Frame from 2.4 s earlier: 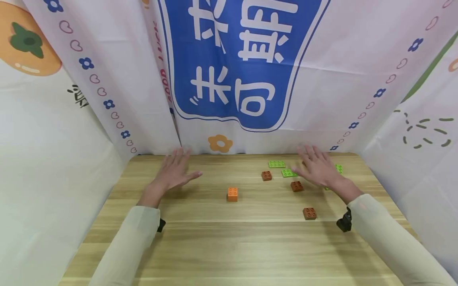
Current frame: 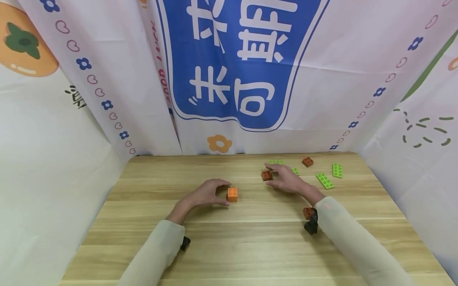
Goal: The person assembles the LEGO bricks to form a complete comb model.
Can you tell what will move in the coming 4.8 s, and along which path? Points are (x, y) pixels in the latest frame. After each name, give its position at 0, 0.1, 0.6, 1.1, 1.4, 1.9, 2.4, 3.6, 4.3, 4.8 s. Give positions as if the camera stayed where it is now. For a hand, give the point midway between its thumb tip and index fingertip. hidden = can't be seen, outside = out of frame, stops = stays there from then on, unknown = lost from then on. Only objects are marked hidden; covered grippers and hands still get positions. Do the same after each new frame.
brown square LEGO brick: (267, 176) (267, 176) (267, 176) (266, 175) (266, 176) (262, 176) (252, 181) (236, 188) (233, 190) (233, 190)
right hand: (260, 173) (259, 173) (260, 173) (259, 174) (259, 175) (256, 176) (245, 181) (230, 188) (226, 189) (226, 189)

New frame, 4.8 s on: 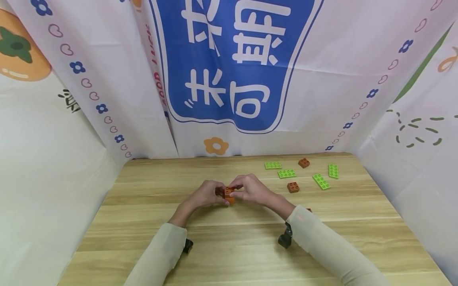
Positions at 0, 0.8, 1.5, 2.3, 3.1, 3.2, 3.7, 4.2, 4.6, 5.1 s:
right hand: (223, 192) (223, 192) (230, 187) (246, 178) (264, 174) (266, 173) (275, 174) stops

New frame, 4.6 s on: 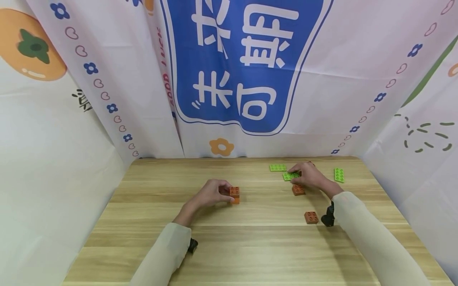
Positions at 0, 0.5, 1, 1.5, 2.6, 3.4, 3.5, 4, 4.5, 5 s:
lime green LEGO plate: (291, 176) (291, 176) (290, 173) (284, 174) (265, 180) (251, 184) (250, 184) (244, 186) (241, 188) (240, 189)
right hand: (283, 177) (282, 176) (281, 174) (275, 175) (256, 181) (242, 185) (241, 186) (235, 189) (231, 190) (229, 191)

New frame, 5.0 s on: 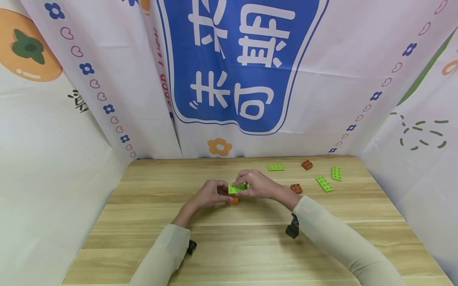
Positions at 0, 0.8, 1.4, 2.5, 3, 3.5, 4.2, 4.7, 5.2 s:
right hand: (227, 191) (226, 190) (227, 190) (237, 185) (251, 182) (266, 181) (282, 184) (287, 187) (289, 188)

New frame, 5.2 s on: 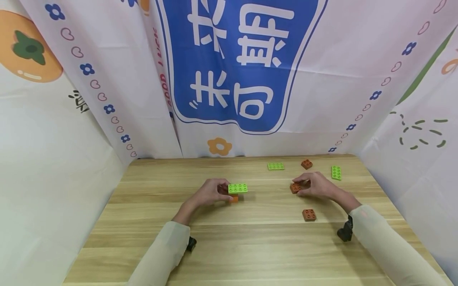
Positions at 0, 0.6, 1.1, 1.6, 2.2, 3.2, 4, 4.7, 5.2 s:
brown square LEGO brick: (296, 188) (295, 188) (289, 185) (281, 183) (268, 182) (247, 181) (237, 182) (234, 184) (233, 184)
right hand: (289, 187) (288, 188) (283, 186) (273, 184) (261, 182) (240, 182) (229, 184) (226, 185) (226, 185)

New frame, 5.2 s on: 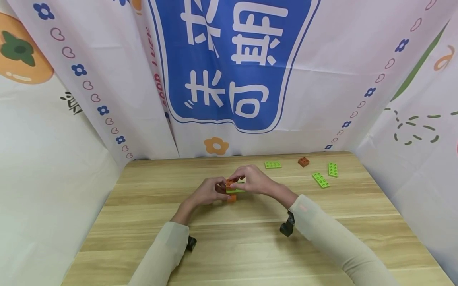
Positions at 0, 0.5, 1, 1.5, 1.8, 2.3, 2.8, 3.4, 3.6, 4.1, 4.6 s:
right hand: (223, 185) (222, 185) (222, 185) (222, 185) (223, 185) (231, 180) (244, 172) (256, 168) (259, 167) (263, 166) (265, 167)

